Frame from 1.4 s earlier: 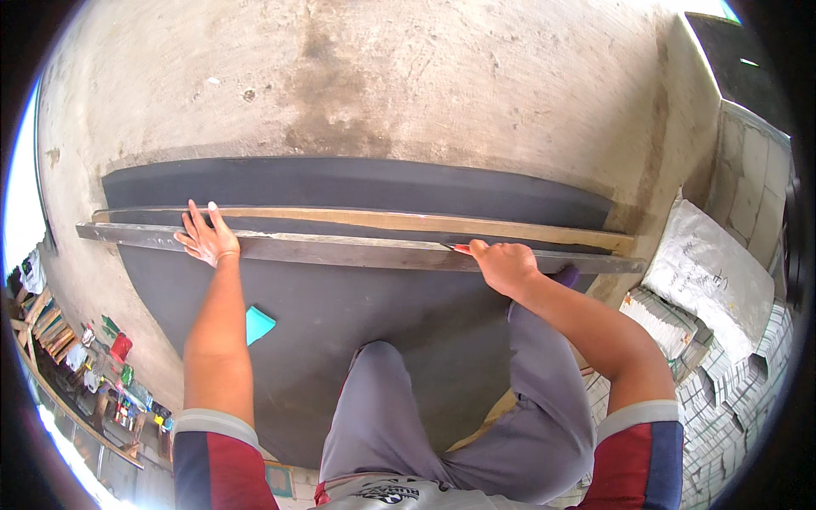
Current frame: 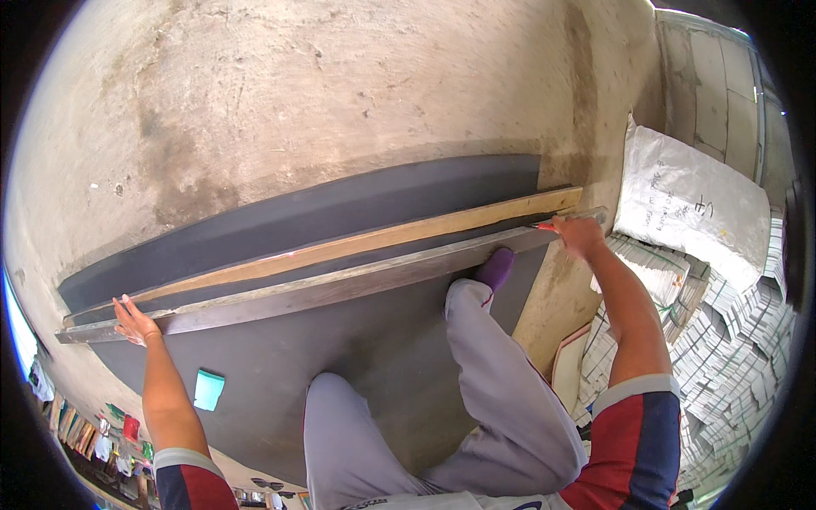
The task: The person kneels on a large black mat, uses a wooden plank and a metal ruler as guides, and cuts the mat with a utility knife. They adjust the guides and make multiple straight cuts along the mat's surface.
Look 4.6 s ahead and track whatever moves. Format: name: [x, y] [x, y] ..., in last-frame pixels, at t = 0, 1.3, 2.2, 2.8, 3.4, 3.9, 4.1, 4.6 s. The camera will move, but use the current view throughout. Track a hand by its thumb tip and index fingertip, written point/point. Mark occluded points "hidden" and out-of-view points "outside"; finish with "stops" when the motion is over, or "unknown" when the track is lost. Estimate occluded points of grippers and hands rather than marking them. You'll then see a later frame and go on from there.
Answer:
red utility knife: [546, 227] [425, 209] [322, 235] [320, 231] [324, 273] [175, 299] [133, 318] [82, 333]
long metal ruler: [319, 291] [319, 291] [262, 291] [252, 280] [246, 291] [185, 318] stops
large black mat: [338, 354] [338, 354] [338, 354] [338, 354] [338, 354] [338, 354] [338, 354] [184, 372]
left hand: [125, 295]/[113, 297] [143, 285]/[129, 280] [156, 283]/[138, 275] [152, 279]/[136, 272] [178, 314]/[153, 310] [107, 316]/[98, 321] [89, 312]/[83, 315] [87, 315]/[84, 319]
right hand: [566, 237]/[562, 226] [437, 220]/[442, 209] [324, 248]/[335, 240] [322, 241]/[330, 232] [327, 283]/[339, 280] [184, 311]/[184, 298] [144, 328]/[140, 316] [89, 334]/[82, 327]

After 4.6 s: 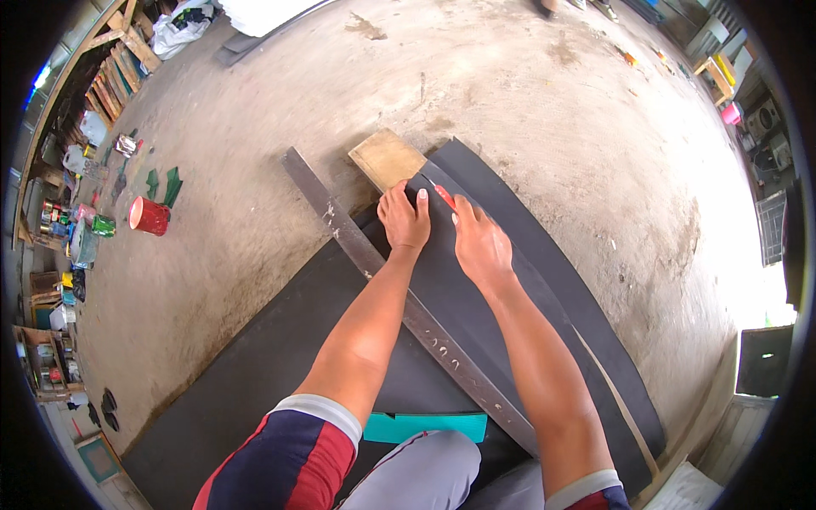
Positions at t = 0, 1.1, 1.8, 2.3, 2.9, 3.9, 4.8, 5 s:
red utility knife: [445, 196] [467, 216] [443, 207] [439, 206] [502, 257] [513, 268] [510, 267] [537, 295]
left hand: [423, 192]/[405, 181] [415, 192]/[401, 180] [416, 174]/[413, 172] [411, 179]/[410, 175] [431, 191]/[425, 186] [442, 226]/[445, 199] [473, 254]/[472, 229] [476, 255]/[479, 225]
right hand: [459, 219]/[462, 202] [488, 249]/[479, 216] [464, 252]/[456, 208] [461, 245]/[454, 205] [520, 292]/[509, 254] [527, 299]/[518, 265] [526, 302]/[517, 264] [551, 324]/[542, 293]

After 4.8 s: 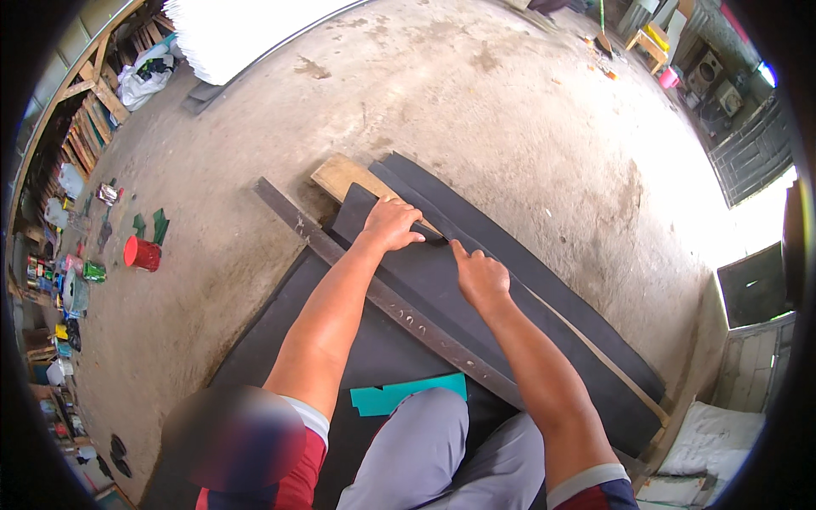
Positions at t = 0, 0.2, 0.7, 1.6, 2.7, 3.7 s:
red utility knife: [451, 242] [480, 261] [493, 271] [528, 300] [534, 310] [565, 340]
large black mat: [398, 357] [399, 359] [415, 365] [426, 368] [468, 398] [483, 414]
narrow black mat strip: [487, 252] [487, 252] [487, 252] [525, 291] [543, 306] [581, 336]
left hand: [421, 240]/[417, 220] [423, 240]/[422, 216] [454, 264]/[443, 246] [451, 262]/[449, 236] [497, 301]/[485, 278] [540, 340]/[526, 316]
right hand: [471, 268]/[458, 239] [498, 283]/[485, 259] [516, 299]/[501, 267] [543, 322]/[530, 297] [548, 334]/[538, 308] [574, 362]/[571, 340]

